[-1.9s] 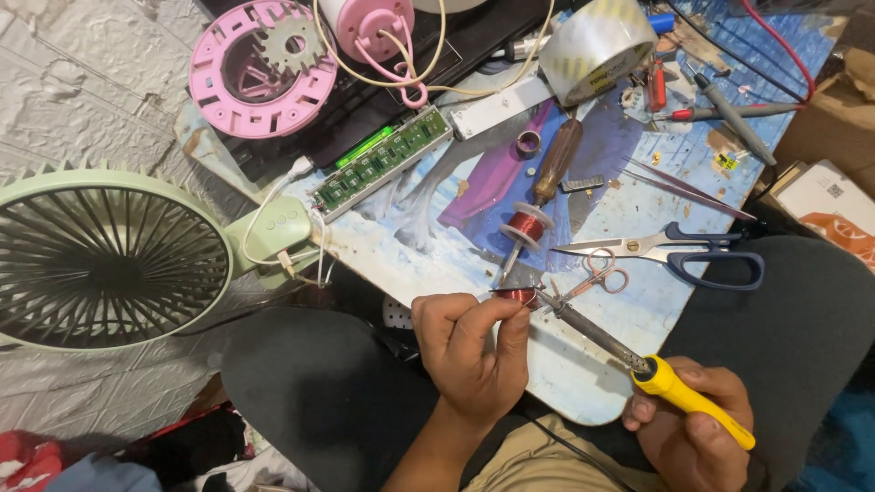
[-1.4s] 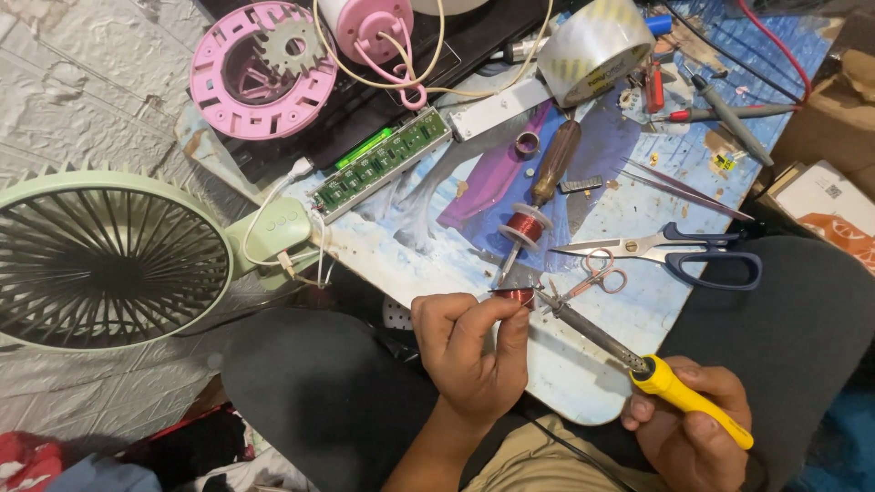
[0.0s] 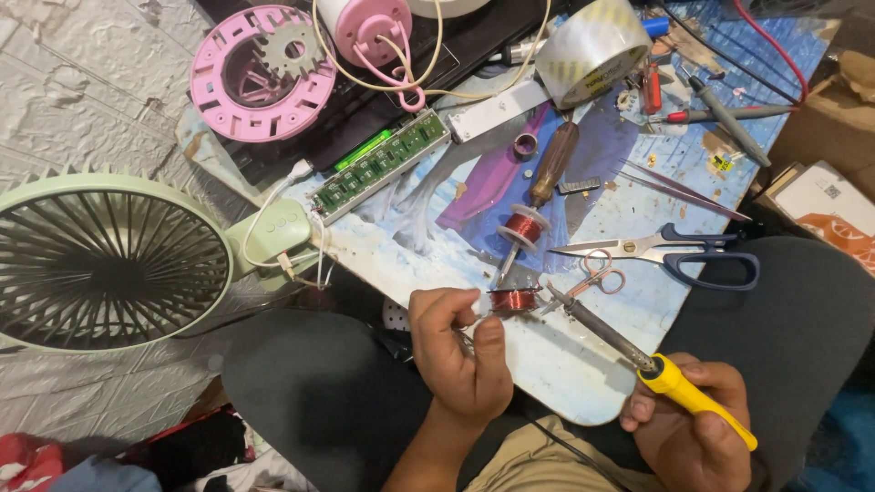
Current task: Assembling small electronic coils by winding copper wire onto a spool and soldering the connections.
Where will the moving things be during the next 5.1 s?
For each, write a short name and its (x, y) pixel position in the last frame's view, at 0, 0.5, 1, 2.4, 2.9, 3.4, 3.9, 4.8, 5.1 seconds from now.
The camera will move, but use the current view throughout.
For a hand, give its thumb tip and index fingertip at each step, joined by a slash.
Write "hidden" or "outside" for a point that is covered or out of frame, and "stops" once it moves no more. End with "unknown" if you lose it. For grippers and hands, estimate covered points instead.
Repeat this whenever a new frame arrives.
yellow-handled soldering iron: (656, 372) (697, 333) (675, 304) (636, 293) (626, 285) (659, 289) (636, 308) (629, 281) (662, 284)
black bobbin wound with copper wire: (513, 299) (511, 301) (525, 306) (530, 313) (528, 313) (534, 316) (536, 315) (531, 316) (538, 319)
thin silver solder wire: (469, 338) (490, 338) (498, 333) (503, 340) stops
left hand: (486, 322)/(477, 295) (507, 312)/(484, 254) (486, 318)/(513, 288) (490, 315)/(515, 292) (501, 309)/(512, 296) (507, 312)/(518, 303) (504, 315)/(520, 302) (493, 320)/(518, 305) (509, 314)/(518, 303)
right hand: (707, 411)/(688, 372) (750, 414)/(734, 380) (650, 406)/(664, 371) (603, 399)/(619, 361) (598, 395)/(617, 352) (607, 379)/(646, 358) (594, 396)/(626, 383) (574, 390)/(617, 352) (605, 387)/(658, 360)

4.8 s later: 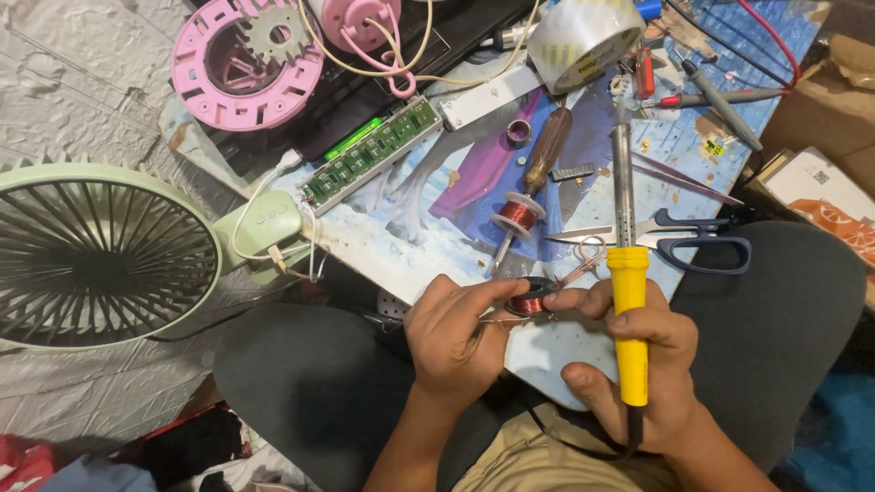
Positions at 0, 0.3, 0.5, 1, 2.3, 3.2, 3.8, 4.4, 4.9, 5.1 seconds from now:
yellow-handled soldering iron: (626, 258) (659, 261) (655, 260) (675, 251) (637, 232) (532, 266) (546, 269) (548, 269) (546, 283) (547, 285)
black bobbin wound with copper wire: (528, 297) (535, 300) (534, 300) (535, 301) (464, 323) (466, 356) (478, 346) (477, 331) stops
thin silver solder wire: (498, 321) (500, 321) (499, 321) (495, 322) (439, 357) (460, 383) (472, 375) (465, 372) (464, 371) (470, 377)
left hand: (490, 303)/(514, 286) (505, 296)/(515, 284) (506, 297)/(515, 285) (507, 302)/(511, 282) (448, 332)/(446, 294) (469, 366)/(478, 327) (485, 359)/(484, 320) (467, 345)/(476, 311) (467, 339)/(470, 315) (474, 344)/(476, 318)
right hand: (572, 369)/(615, 329) (603, 365)/(656, 336) (595, 361)/(646, 334) (599, 342)/(659, 321) (575, 305)/(617, 305) (518, 343)/(552, 342) (529, 331)/(564, 345) (541, 341)/(564, 344) (532, 339)/(568, 364) (536, 348)/(565, 367)

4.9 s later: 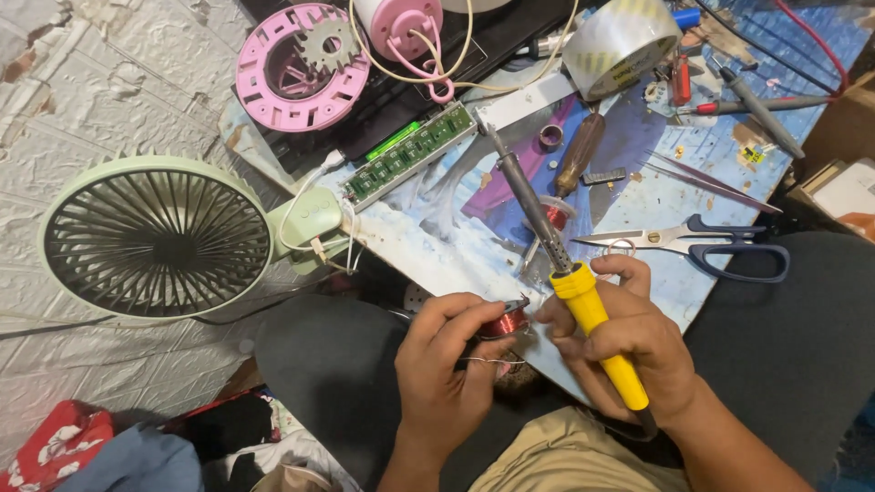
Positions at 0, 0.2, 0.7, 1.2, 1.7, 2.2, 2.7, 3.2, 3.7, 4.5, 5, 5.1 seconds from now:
yellow-handled soldering iron: (571, 280) (572, 281) (566, 294) (594, 280) (622, 294) (601, 307) (599, 311) (618, 295) (605, 302) (602, 287) stops
black bobbin wound with copper wire: (502, 320) (506, 320) (519, 326) (522, 325) (521, 331) (523, 333) (526, 333) (531, 334) (525, 332) (512, 334) (504, 338) (503, 338)
thin silver solder wire: (489, 359) (495, 365) (514, 376) (509, 374) (507, 390) (515, 391) (516, 390) (514, 392) (509, 390) (495, 383) stops
left hand: (493, 330)/(497, 308) (500, 335)/(503, 310) (522, 344)/(517, 309) (522, 340)/(513, 317) (509, 349)/(511, 349) (504, 352)/(518, 355) (513, 351)/(521, 353) (511, 352)/(518, 349) (510, 352)/(514, 348) (507, 355)/(489, 329) (503, 356)/(479, 312) (510, 355)/(481, 310)
right hand: (556, 334)/(591, 357) (560, 342)/(587, 359) (550, 350)/(587, 368) (569, 349)/(611, 355) (588, 351)/(637, 374) (569, 362)/(625, 381) (569, 368)/(624, 385) (573, 369)/(632, 373) (581, 381)/(623, 378) (578, 341)/(620, 363) (583, 340)/(622, 356) (583, 339)/(619, 354)

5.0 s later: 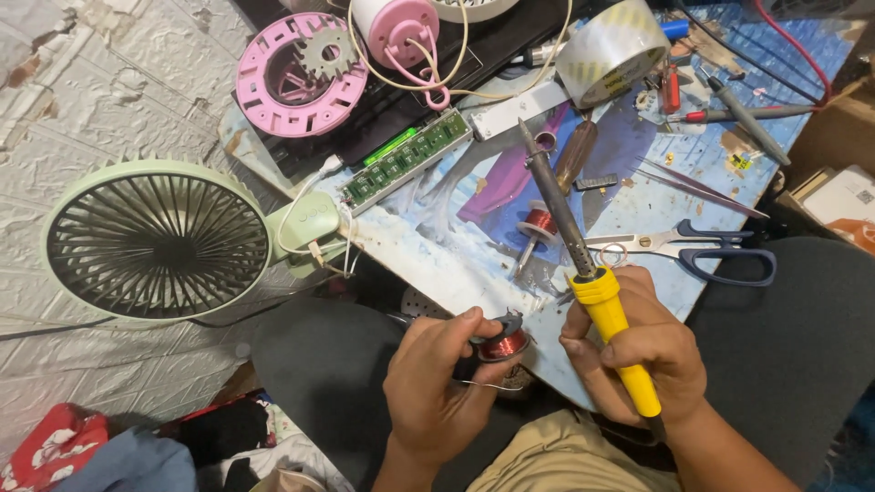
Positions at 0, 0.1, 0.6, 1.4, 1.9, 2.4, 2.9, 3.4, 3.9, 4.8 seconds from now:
yellow-handled soldering iron: (593, 284) (593, 284) (600, 271) (612, 259) (619, 254) (614, 256) (606, 263) (606, 266) (613, 274) (598, 276)
black bobbin wound with copper wire: (500, 339) (499, 339) (492, 349) (477, 355) (476, 359) (479, 358) (497, 341) (526, 328) (549, 336) (511, 316)
thin silver solder wire: (487, 385) (485, 386) (480, 391) (470, 395) (470, 399) (471, 399) (483, 384) (496, 374) (494, 371) hidden
left hand: (500, 357)/(476, 314) (506, 357)/(478, 312) (509, 360)/(472, 311) (482, 362)/(469, 322) (486, 366)/(470, 328) (495, 367)/(479, 339) (506, 348)/(497, 319) (519, 336)/(513, 313) (546, 363)/(542, 311) (515, 336)/(510, 315)
right hand: (578, 341)/(614, 356) (577, 340)/(612, 355) (582, 336)/(612, 345) (591, 325)/(616, 331) (594, 321)/(622, 323) (591, 322)/(620, 324) (590, 325)/(618, 334) (587, 329)/(614, 339) (596, 337)/(623, 351) (573, 344)/(606, 351)

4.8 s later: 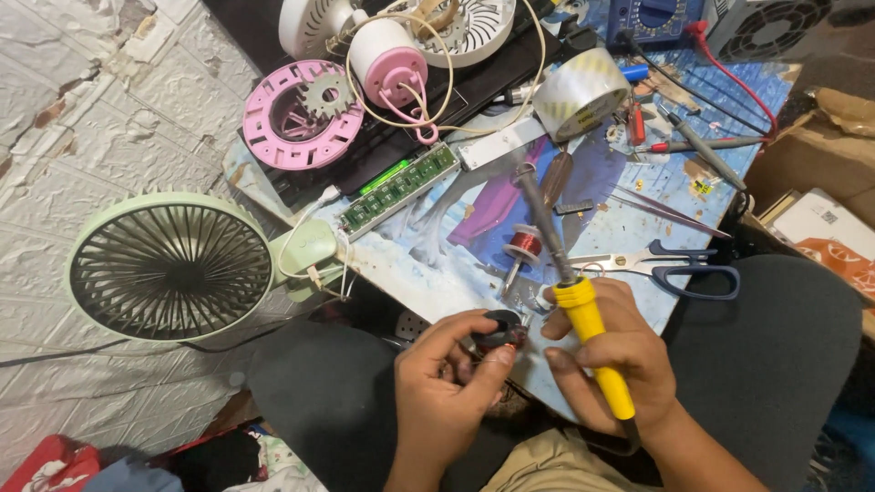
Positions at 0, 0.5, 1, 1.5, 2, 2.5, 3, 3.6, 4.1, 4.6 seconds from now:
yellow-handled soldering iron: (574, 291) (656, 279) (638, 325) (618, 337) (574, 296) (546, 292) (548, 295) (544, 293) (557, 297) (623, 353)
black bobbin wound with copper wire: (498, 331) (452, 310) (446, 305) stops
thin silver solder wire: hidden hidden hidden (452, 370) (491, 324) (483, 330) (503, 331) (479, 330) (439, 360) (459, 326)
left hand: (503, 350)/(498, 331) (458, 329)/(451, 308) (454, 325)/(443, 298) (485, 335)/(474, 320) (489, 324)/(484, 310) (479, 321)/(478, 313) (493, 324)/(493, 318) (472, 317)/(474, 311) (442, 358)/(438, 335) (452, 343)/(459, 331)
right hand: (555, 354)/(584, 359) (625, 340)/(653, 339) (665, 402)/(657, 374) (646, 406)/(630, 372) (554, 369)/(567, 356) (531, 372)/(539, 346) (533, 375)/(544, 346) (529, 374)/(541, 346) (541, 380)/(553, 351) (665, 421)/(649, 368)

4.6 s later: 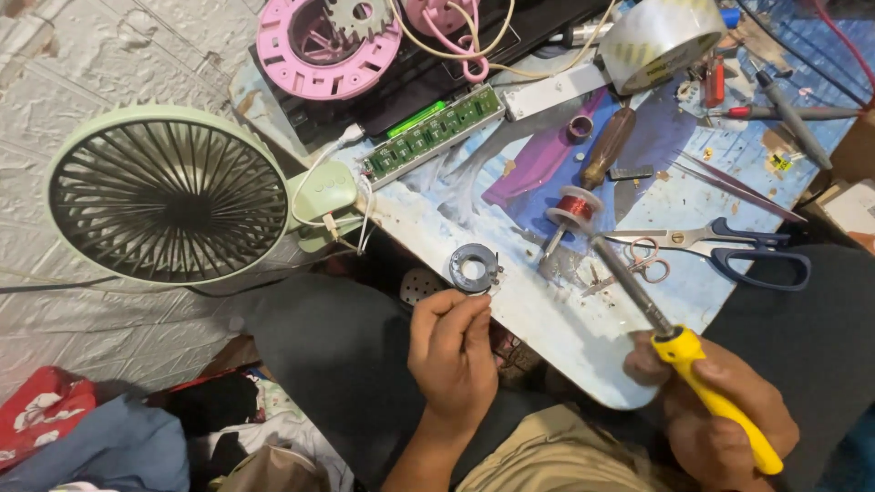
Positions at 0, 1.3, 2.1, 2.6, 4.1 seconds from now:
yellow-handled soldering iron: (675, 343) (658, 350) stops
left hand: (481, 315)/(488, 302) (503, 310)/(479, 309) (504, 309)/(475, 302) (500, 311)/(475, 303) (490, 339)/(473, 310)
right hand: (722, 423)/(703, 361) (721, 375)/(693, 352) stops

